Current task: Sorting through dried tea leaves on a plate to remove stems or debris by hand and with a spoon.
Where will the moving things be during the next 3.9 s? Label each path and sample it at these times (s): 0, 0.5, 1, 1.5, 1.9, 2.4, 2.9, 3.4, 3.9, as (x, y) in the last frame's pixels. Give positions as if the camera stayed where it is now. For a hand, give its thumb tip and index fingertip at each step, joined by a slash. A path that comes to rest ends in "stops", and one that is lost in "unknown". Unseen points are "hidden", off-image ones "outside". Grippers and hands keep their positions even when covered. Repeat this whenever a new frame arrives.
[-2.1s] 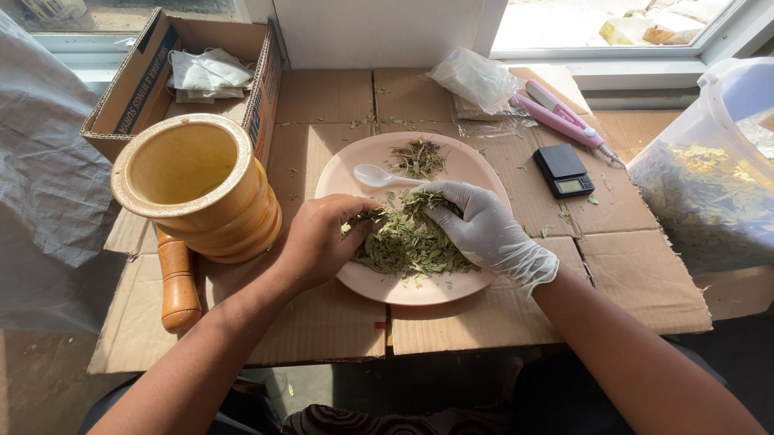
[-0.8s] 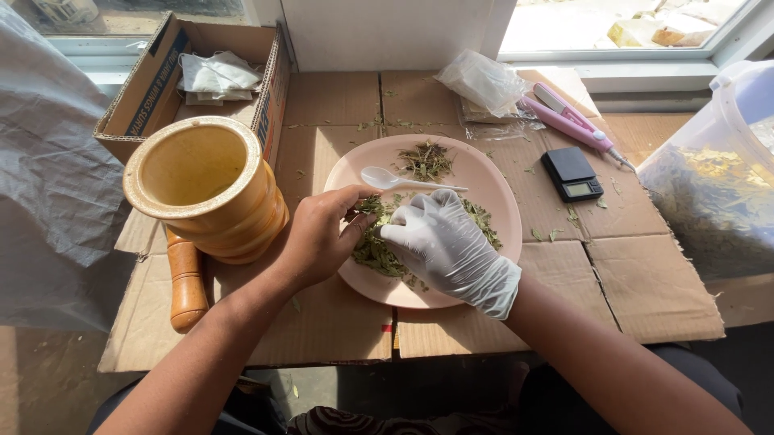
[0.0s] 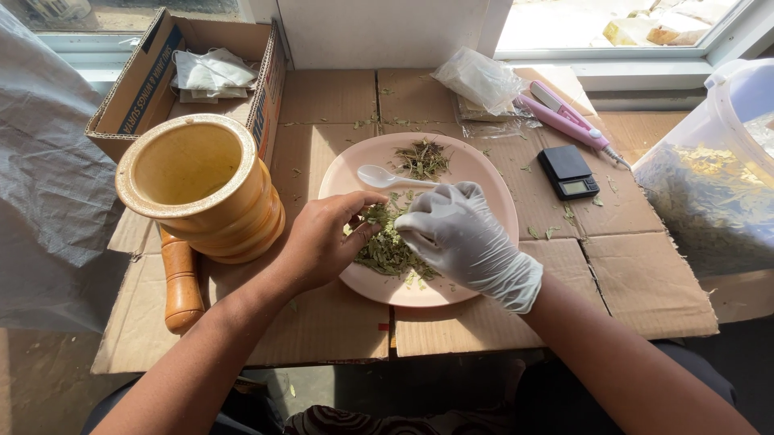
pile of dried green tea leaves: (389, 247) (438, 240) stops
left hand: (378, 225)/(385, 198) (351, 255)/(358, 230) (366, 237)/(375, 225) (418, 246)/(418, 233) (419, 245)/(415, 234) (408, 232)/(404, 222) (408, 232)/(408, 224) (413, 232)/(414, 225) (417, 238)/(414, 231)
right hand: (404, 234)/(403, 235) (433, 187)/(424, 185) (454, 188)/(438, 173) (443, 237)/(433, 225) (442, 215)/(426, 207) (430, 223)/(419, 210) (429, 230)/(425, 224) (428, 230)/(425, 226) (476, 192)/(477, 184)

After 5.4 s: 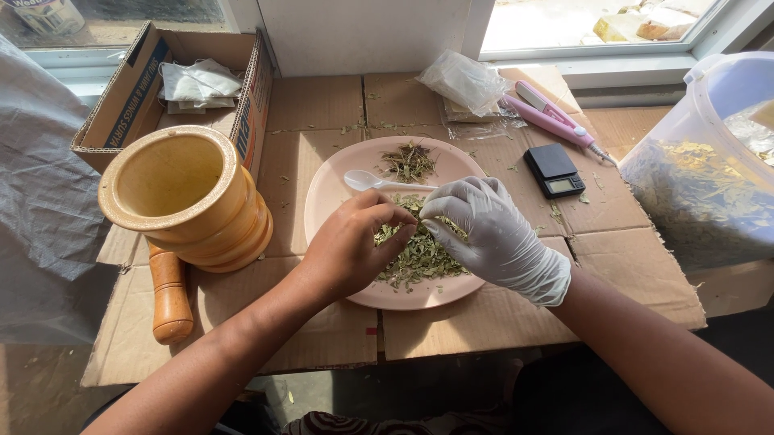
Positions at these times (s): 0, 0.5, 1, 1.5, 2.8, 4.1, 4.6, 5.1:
right hand: (427, 223)/(423, 217) (423, 224)/(422, 221) (428, 188)/(427, 183) (434, 180)/(422, 174) (413, 217)/(406, 204) (409, 219)/(403, 208) (409, 220)/(399, 209) (418, 156)/(405, 145)

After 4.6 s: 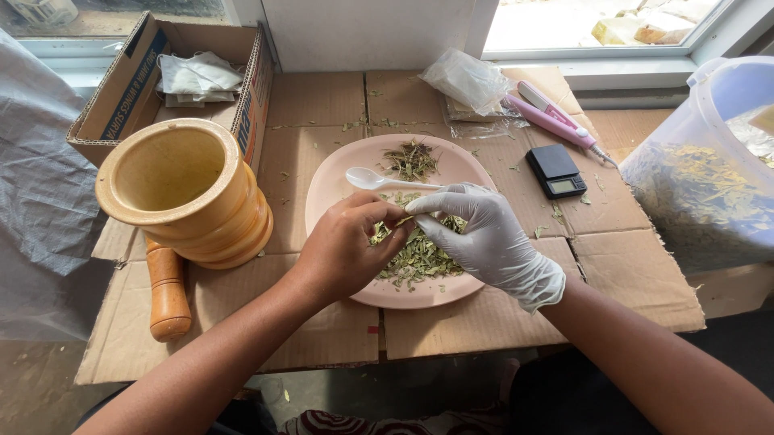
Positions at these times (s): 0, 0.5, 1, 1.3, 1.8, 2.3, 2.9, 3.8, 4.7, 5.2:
left hand: (408, 224)/(407, 219) (402, 233)/(406, 222) (407, 228)/(409, 224) (411, 231)/(409, 227) (400, 230)/(396, 223) (392, 227)/(390, 221) (398, 221)/(396, 219) (409, 220)/(404, 218) (377, 234)/(381, 215) (377, 230)/(381, 212)
right hand: (412, 218)/(403, 207) (422, 154)/(409, 142) (438, 155)/(431, 139) (437, 164)/(425, 155) (436, 257)/(443, 240) (432, 224)/(424, 218) (421, 214)/(410, 175) (418, 220)/(413, 177) (437, 155)/(427, 138) (434, 191)/(425, 183)

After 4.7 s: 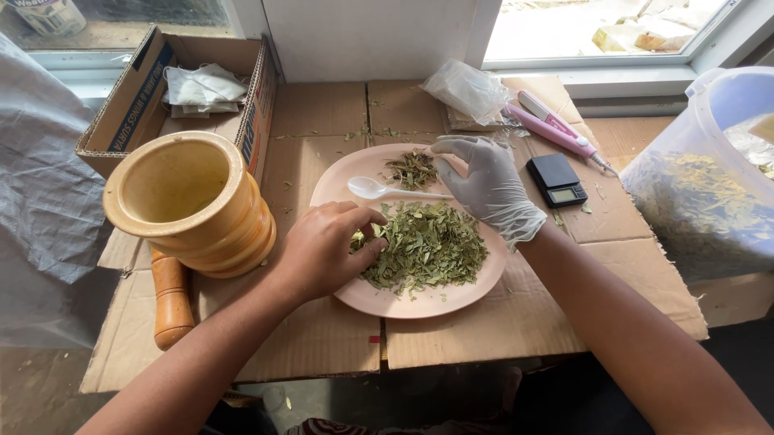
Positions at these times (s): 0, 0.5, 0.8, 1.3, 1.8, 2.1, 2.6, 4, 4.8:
left hand: (379, 243)/(383, 225) (379, 239)/(383, 221) (376, 236)/(378, 214) (377, 265)/(376, 240) (371, 271)/(370, 236) (369, 268)/(367, 235) (362, 258)/(360, 250) (368, 245)/(368, 244) (377, 254)/(371, 229)
right hand: (438, 165)/(429, 148) (435, 201)/(427, 193) (439, 213)/(427, 197) (435, 261)/(425, 240) (440, 269)/(427, 248) (444, 266)/(432, 242) (448, 262)/(435, 239) (417, 269)/(409, 242) (422, 177)/(422, 175)

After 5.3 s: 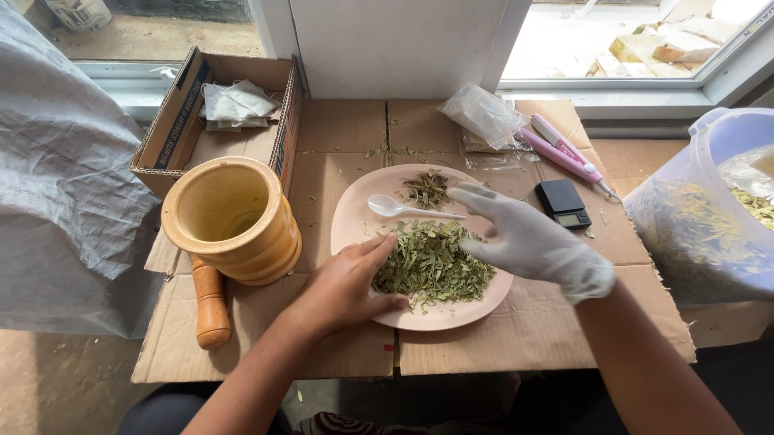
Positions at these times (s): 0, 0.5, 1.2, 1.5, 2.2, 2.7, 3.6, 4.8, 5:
left hand: (405, 302)/(395, 236) (424, 293)/(420, 225) (412, 275)/(425, 232) (390, 285)/(403, 230) (393, 269)/(399, 255) (399, 259)/(400, 248) (381, 268)/(385, 250) (392, 254)/(408, 234) (397, 253)/(414, 235)
right hand: (455, 238)/(443, 189) (468, 279)/(446, 224) (448, 257)/(427, 231) (445, 275)/(429, 232) (435, 265)/(420, 254) (441, 259)/(425, 245) (433, 262)/(422, 249) (440, 241)/(429, 237) (442, 243)/(429, 240)

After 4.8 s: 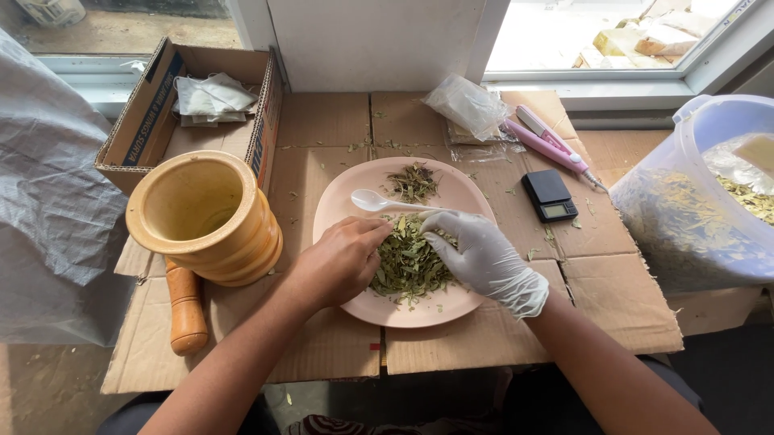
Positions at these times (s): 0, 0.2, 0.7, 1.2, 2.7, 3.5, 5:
left hand: (375, 250)/(392, 229) (380, 249)/(398, 229) (403, 250)/(419, 225) (417, 239)/(415, 233) (394, 242)/(399, 238) (401, 233)/(407, 230) (393, 239)/(395, 236)
right hand: (424, 235)/(413, 231) (426, 237)/(413, 234) (431, 232)/(424, 230) (420, 233)/(418, 226) (439, 254)/(431, 248) (439, 245)/(434, 238) (423, 182)/(417, 173)

